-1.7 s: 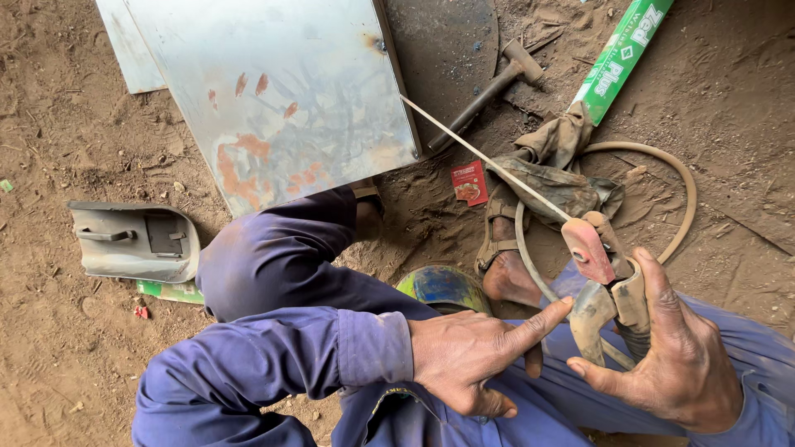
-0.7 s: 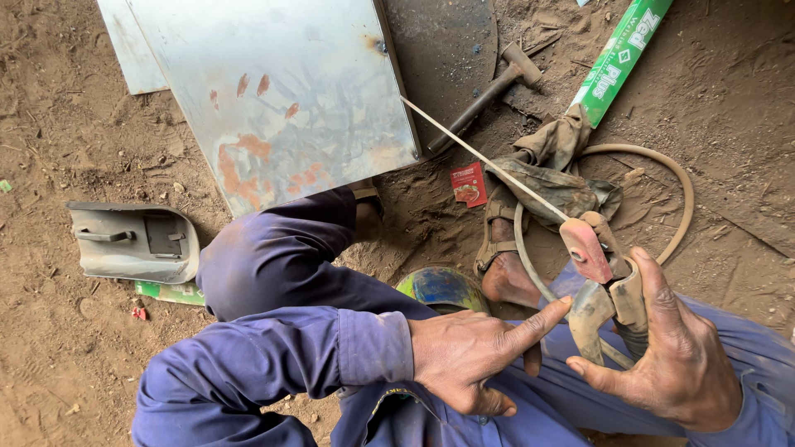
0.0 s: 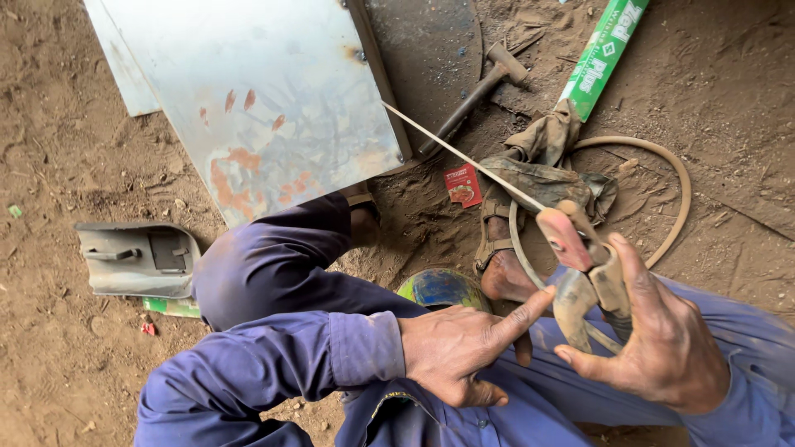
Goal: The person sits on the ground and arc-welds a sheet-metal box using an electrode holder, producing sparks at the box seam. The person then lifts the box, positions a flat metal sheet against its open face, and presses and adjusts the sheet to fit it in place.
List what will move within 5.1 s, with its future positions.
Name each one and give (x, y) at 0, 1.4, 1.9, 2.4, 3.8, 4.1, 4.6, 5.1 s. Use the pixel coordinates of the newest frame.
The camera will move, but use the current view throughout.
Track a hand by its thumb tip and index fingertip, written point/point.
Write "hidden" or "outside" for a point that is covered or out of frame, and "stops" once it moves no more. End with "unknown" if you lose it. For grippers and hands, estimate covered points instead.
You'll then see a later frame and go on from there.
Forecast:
electrode holder with welding rod: (586, 269) (582, 267) (580, 266) (581, 265) (595, 302) (598, 309) (594, 305) (592, 301)
left hand: (490, 400)/(548, 288) (489, 406)/(545, 288) (488, 404)/(544, 289) (492, 407)/(547, 289) (481, 430)/(558, 323) (481, 433)/(561, 329) (485, 430)/(559, 325) (485, 426)/(557, 321)
right hand: (565, 351)/(623, 232) (564, 351)/(625, 232) (566, 349)/(624, 232) (566, 349)/(627, 235) (579, 384)/(639, 265) (581, 389)/(643, 274) (579, 384)/(641, 269) (577, 381)/(635, 264)

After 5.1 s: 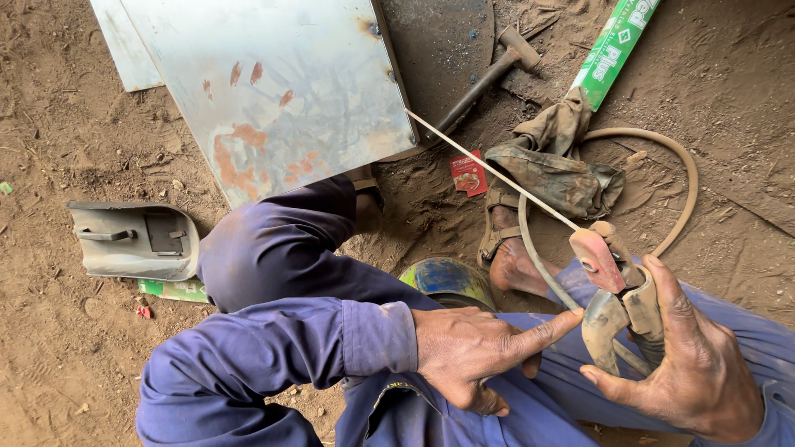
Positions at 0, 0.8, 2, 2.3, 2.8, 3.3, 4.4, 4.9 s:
electrode holder with welding rod: (615, 289) (635, 290) outside (654, 358) (691, 335) (691, 335) (691, 335) hidden
metal-handled hammer: (489, 76) (489, 76) (489, 76) (489, 76) (489, 76) (489, 76) (518, 72) (623, 19)
left hand: (499, 414)/(578, 309) (497, 411)/(584, 314) (478, 314)/(504, 286) (461, 308)/(487, 281) (477, 306)/(483, 290) (443, 267)/(462, 235) (405, 206)/(427, 145) (406, 175)/(420, 110)
right hand: (590, 371)/(656, 253) (594, 366)/(675, 251) (722, 294)/(735, 300) (641, 322)/(645, 330) (650, 269)/(648, 271) (633, 52)/(649, 25) (481, 65)/(499, 47) (567, 49)/(586, 30)

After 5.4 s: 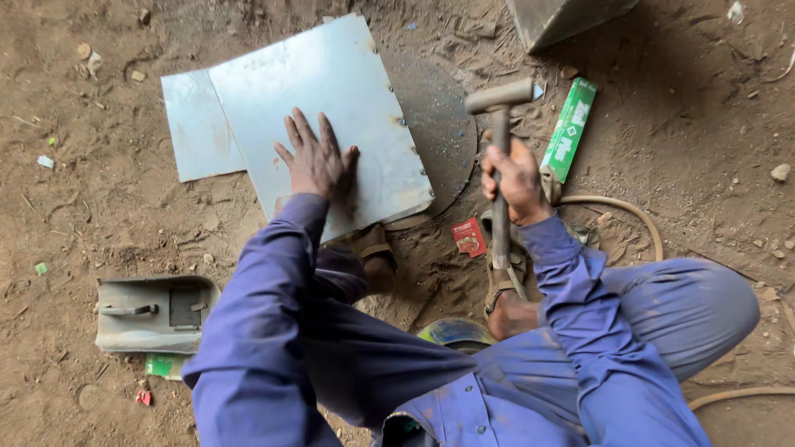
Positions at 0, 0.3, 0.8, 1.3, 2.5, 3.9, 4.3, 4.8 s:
metal-handled hammer: (501, 155) (473, 175) (453, 189) (461, 211) (434, 59) (462, 100) (482, 156) (470, 203)
left hand: (355, 143)/(317, 108) (355, 145)/(321, 113) (354, 140)/(324, 109) (354, 140)/(325, 110) (351, 137)/(322, 110) (349, 132)/(322, 101) (346, 147)/(331, 116) (380, 173)/(366, 141)
right hand: (491, 145)/(487, 137) (457, 164)/(457, 147) (435, 186)/(439, 169) (444, 198)/(460, 185) (407, 38)/(418, 36) (441, 94)/(445, 91) (470, 160)/(463, 148) (473, 250)/(474, 244)

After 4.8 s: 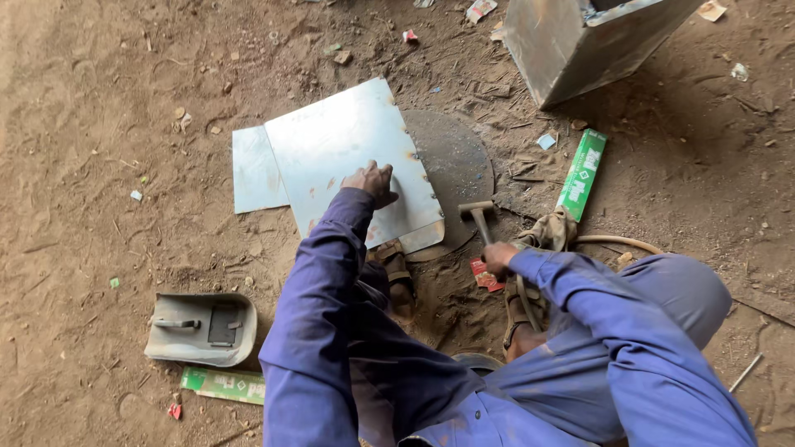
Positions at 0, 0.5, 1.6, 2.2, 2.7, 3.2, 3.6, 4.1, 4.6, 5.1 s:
metal-handled hammer: (486, 236) (482, 246) (488, 260) stops
welded sheet-metal box: (355, 168) (355, 167) (362, 156) (404, 147) (418, 112) (415, 131) (410, 137) (413, 129) (412, 135) (411, 137)
left hand: (399, 196)/(389, 171) (410, 218)/(403, 188) (356, 176)/(353, 159) (336, 111)/(341, 97) (430, 183)/(426, 184) stops
right hand: (482, 271)/(485, 268) (476, 289)/(478, 278) (440, 174)/(449, 185) (453, 89)/(469, 109) unknown

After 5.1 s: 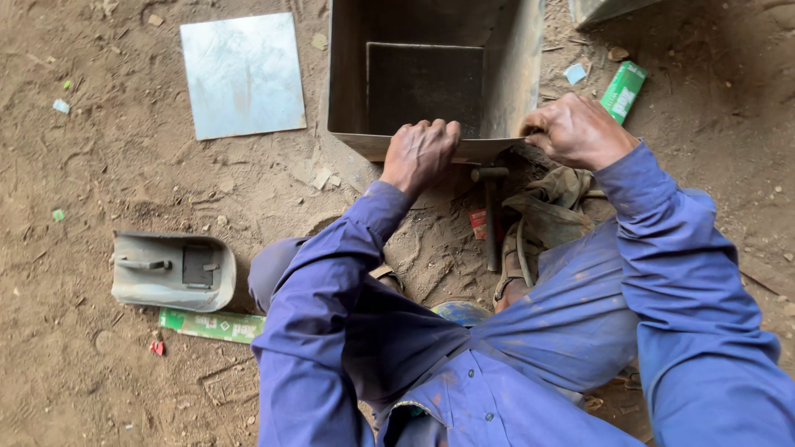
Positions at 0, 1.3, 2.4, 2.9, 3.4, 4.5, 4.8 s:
right hand: (527, 140)/(526, 132) (532, 138)/(529, 137) (538, 146)/(532, 129) (541, 146)/(536, 141) (541, 154)/(536, 138) (539, 147)/(538, 130) (536, 146)/(539, 139)

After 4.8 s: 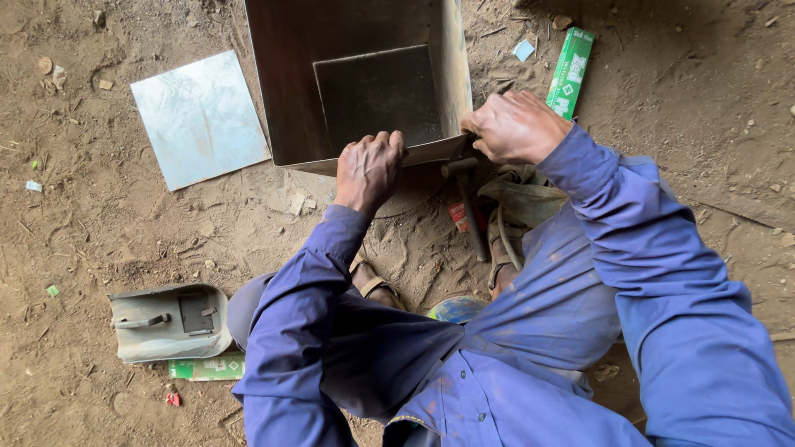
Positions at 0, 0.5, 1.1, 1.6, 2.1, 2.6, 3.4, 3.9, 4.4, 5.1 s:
welded sheet-metal box: (360, 77) (361, 82) (362, 90) (361, 87) (366, 81) (353, 90) (374, 89) (375, 91) (398, 127) (402, 167)
left hand: (396, 144)/(390, 148) (393, 142)/(388, 149) (393, 142)/(388, 148) (334, 148)/(336, 164) (376, 168)/(374, 178) (268, 121)/(249, 119) (312, 138)/(295, 148) (313, 127)/(303, 154) (314, 160)/(306, 149) (356, 208)/(328, 176)
right hand: (478, 139)/(480, 132) (476, 143)/(474, 131) (465, 142)/(466, 133) (475, 127)/(466, 124) (491, 72)/(501, 94) (484, 96)/(476, 49) (485, 82)/(502, 79) (478, 57)/(487, 58) (499, 83)/(513, 88) (523, 136)/(524, 130)

